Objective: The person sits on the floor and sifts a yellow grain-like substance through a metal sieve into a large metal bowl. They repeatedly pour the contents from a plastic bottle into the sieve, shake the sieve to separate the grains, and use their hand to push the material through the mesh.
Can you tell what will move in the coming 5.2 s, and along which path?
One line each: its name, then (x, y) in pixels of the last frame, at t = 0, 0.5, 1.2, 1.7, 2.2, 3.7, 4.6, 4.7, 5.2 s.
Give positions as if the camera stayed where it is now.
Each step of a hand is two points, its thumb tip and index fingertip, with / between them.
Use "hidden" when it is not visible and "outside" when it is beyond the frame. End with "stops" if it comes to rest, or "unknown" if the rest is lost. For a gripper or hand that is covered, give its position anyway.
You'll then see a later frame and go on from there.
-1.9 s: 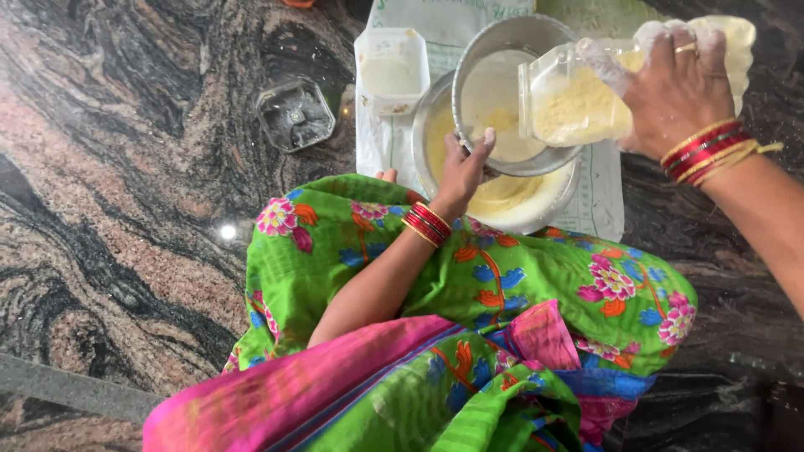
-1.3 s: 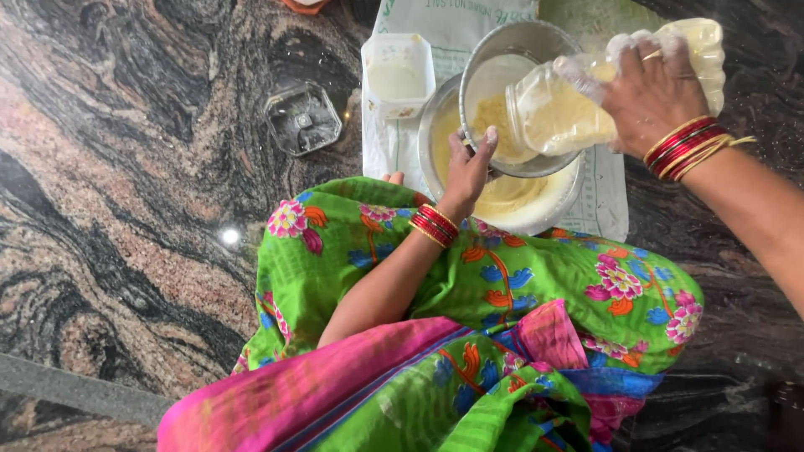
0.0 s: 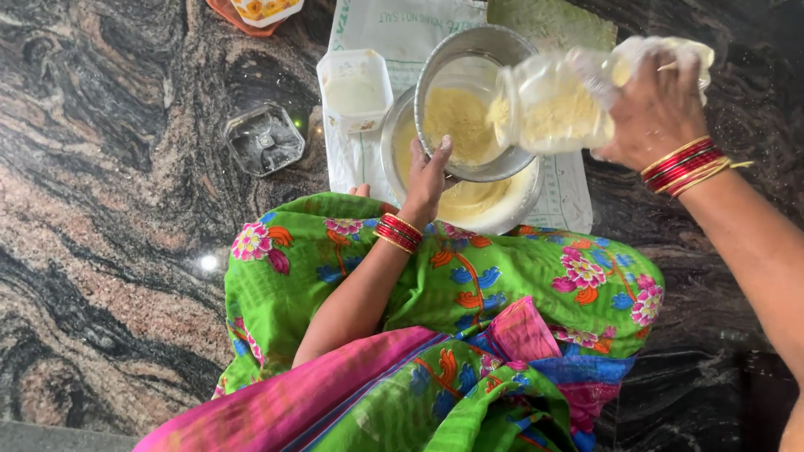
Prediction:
round metal sieve: (480, 103) (462, 105) (469, 97) (465, 92) (483, 118) (503, 136) (501, 129) (521, 119) (522, 115)
clear plastic flour jar: (601, 98) (581, 93) (650, 111) (636, 157) (658, 144) stops
left hand: (445, 139)/(434, 132) (434, 142)/(425, 138) (426, 142)/(430, 133) (421, 140)/(423, 128) (415, 134)/(419, 135) (387, 107)/(421, 98) (375, 102)/(422, 92) (367, 97)/(412, 86) (356, 92)/(407, 76)
right hand: (595, 152)/(573, 57) (569, 140)/(553, 61) (593, 159)/(644, 104) (605, 193)/(621, 175) (602, 137)/(596, 111) (568, 154)/(553, 140) (566, 146)/(550, 130) (578, 145)/(556, 127) (576, 144)/(558, 127)

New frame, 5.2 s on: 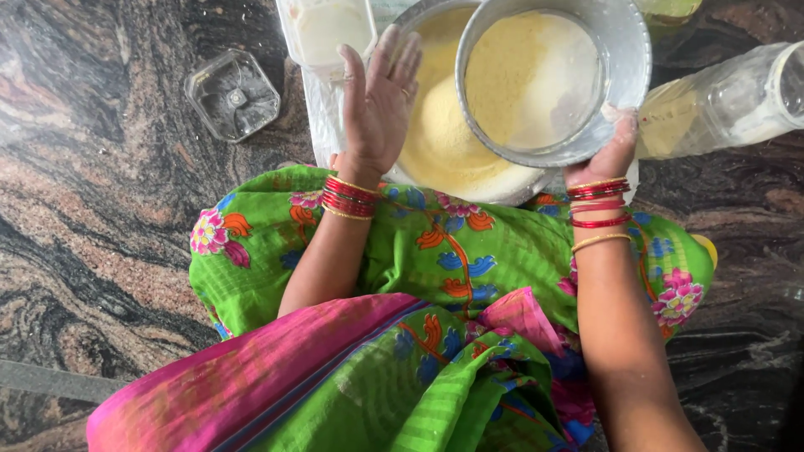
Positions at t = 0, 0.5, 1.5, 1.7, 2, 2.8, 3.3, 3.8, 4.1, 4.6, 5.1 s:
round metal sieve: (553, 72) (547, 72) (518, 91) (524, 87) (535, 84) (515, 88) (519, 88) (535, 82) (536, 75) (531, 79) (543, 77)
left hand: (348, 58)/(412, 32) (359, 66)/(415, 39) (376, 79)/(423, 57) (376, 77)/(419, 53) (380, 76)/(419, 51) (382, 84)/(416, 62) (387, 83)/(423, 62) (388, 83)/(418, 61) (378, 80)/(408, 58) (382, 80)/(409, 54) (376, 76)/(409, 50)
right hand: (617, 108)/(597, 85) (614, 107)/(593, 81) (597, 111)/(582, 94) (597, 112)/(588, 91) (595, 113)/(586, 93) (584, 113)/(581, 96) (583, 113)/(578, 101) (588, 114)/(581, 98) (589, 113)/(578, 99) (587, 111)/(574, 98) (592, 111)/(584, 92)

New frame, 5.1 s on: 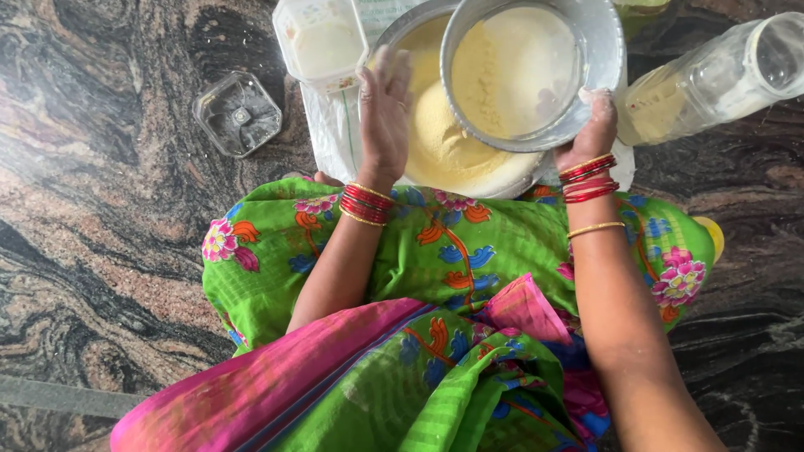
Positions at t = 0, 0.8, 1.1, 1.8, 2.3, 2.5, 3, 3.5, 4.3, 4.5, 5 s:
round metal sieve: (533, 65) (518, 68) (532, 62) (514, 73) (524, 63) (527, 62) (501, 76) (546, 61) (538, 35) stops
left hand: (366, 76)/(398, 50) (301, 65)/(350, 27) (310, 65)/(337, 40) (367, 81)/(383, 70) (361, 80)/(384, 71) (358, 80)/(385, 70) (357, 78)/(383, 69) (382, 99)/(395, 84) (494, 192)/(509, 173) (498, 203)/(510, 180) (383, 81)/(378, 56)
right hand: (584, 96)/(575, 78) (587, 91)/(581, 77) (587, 91)/(582, 80) (583, 89)/(577, 78) (576, 87)/(574, 85) (579, 87)/(576, 84) (578, 83)/(570, 73) (602, 88)/(591, 74) (611, 28)/(603, 13) (615, 28)/(605, 18) (592, 56)/(590, 47)

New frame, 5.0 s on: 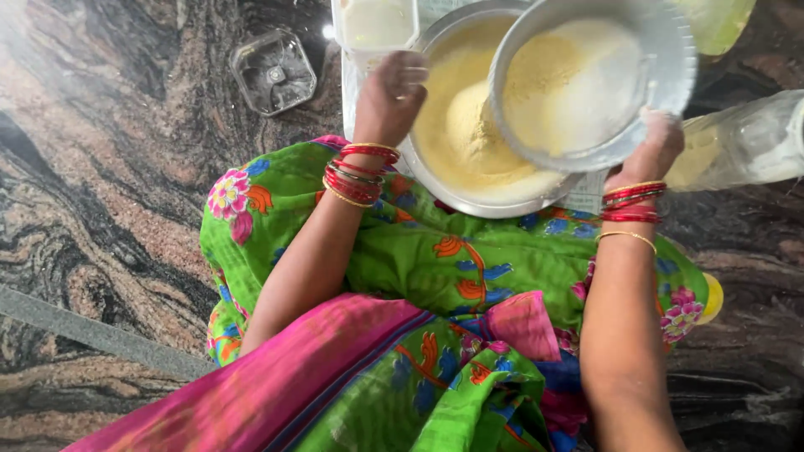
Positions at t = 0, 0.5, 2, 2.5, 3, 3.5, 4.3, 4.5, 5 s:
round metal sieve: (592, 78) (574, 99) (558, 102) (539, 113) (535, 113) (564, 95) (540, 94) stops
left hand: (420, 93)/(420, 66) (371, 62)/(377, 51) (430, 79)/(439, 81) (426, 79)/(437, 77) (430, 83)/(440, 80) (432, 83)/(444, 77) (437, 96)/(461, 82) (429, 94)/(465, 78) (421, 85)/(454, 66)
right hand: (642, 117)/(642, 106) (642, 122)/(638, 112) (622, 121)/(616, 119) (616, 121)/(607, 121) (614, 123)/(605, 116) (617, 124)/(608, 117) (608, 120)/(600, 117) stops

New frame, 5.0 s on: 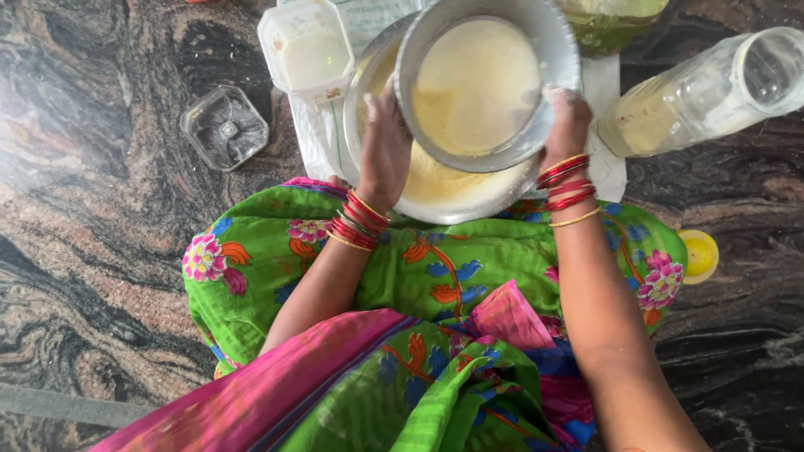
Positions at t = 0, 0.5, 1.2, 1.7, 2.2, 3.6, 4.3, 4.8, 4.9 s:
round metal sieve: (487, 80) (489, 82) (489, 86) (482, 88) (512, 98) (494, 84) (486, 97) (498, 99) (502, 102)
left hand: (360, 100)/(395, 73) (367, 101)/(389, 75) (410, 112)/(411, 95) (420, 130)/(421, 118) (443, 147)/(433, 111) (432, 130)/(430, 110) (419, 116)/(424, 105) (424, 116)/(423, 100) (424, 119)/(428, 106)
right hand: (565, 86)/(557, 87) (559, 89)/(552, 93) (559, 86)/(555, 76) (531, 87)/(549, 47) (534, 85)/(557, 46) (532, 109)/(518, 102) (464, 154)/(449, 142) (469, 137)/(450, 114) (477, 129)/(462, 104)

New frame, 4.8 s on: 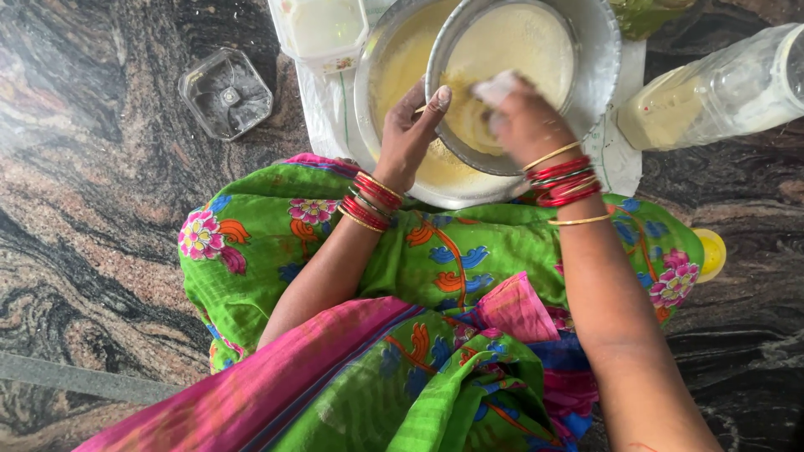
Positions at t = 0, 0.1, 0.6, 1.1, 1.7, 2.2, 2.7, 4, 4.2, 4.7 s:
round metal sieve: (524, 80) (528, 84) (521, 78) (518, 82) (524, 94) (532, 99) (513, 85) (528, 98) (527, 92) (547, 110)
left hand: (444, 94)/(443, 76) (444, 97)/(448, 83) (435, 94)/(441, 89) (429, 97)/(437, 89) (443, 107)/(450, 94) (447, 108)/(447, 90) (429, 100)/(435, 92) (439, 105)/(445, 94) (434, 102)/(444, 95) (447, 105)/(459, 100)
right hand: (489, 119)/(472, 94) (499, 112)/(485, 84) (529, 138)/(519, 128) (513, 148)/(502, 138) (474, 148)/(470, 126) (491, 144)/(480, 134) (510, 149)/(495, 147) (499, 144)/(491, 141) (531, 152)/(521, 147) (495, 129)/(483, 122)

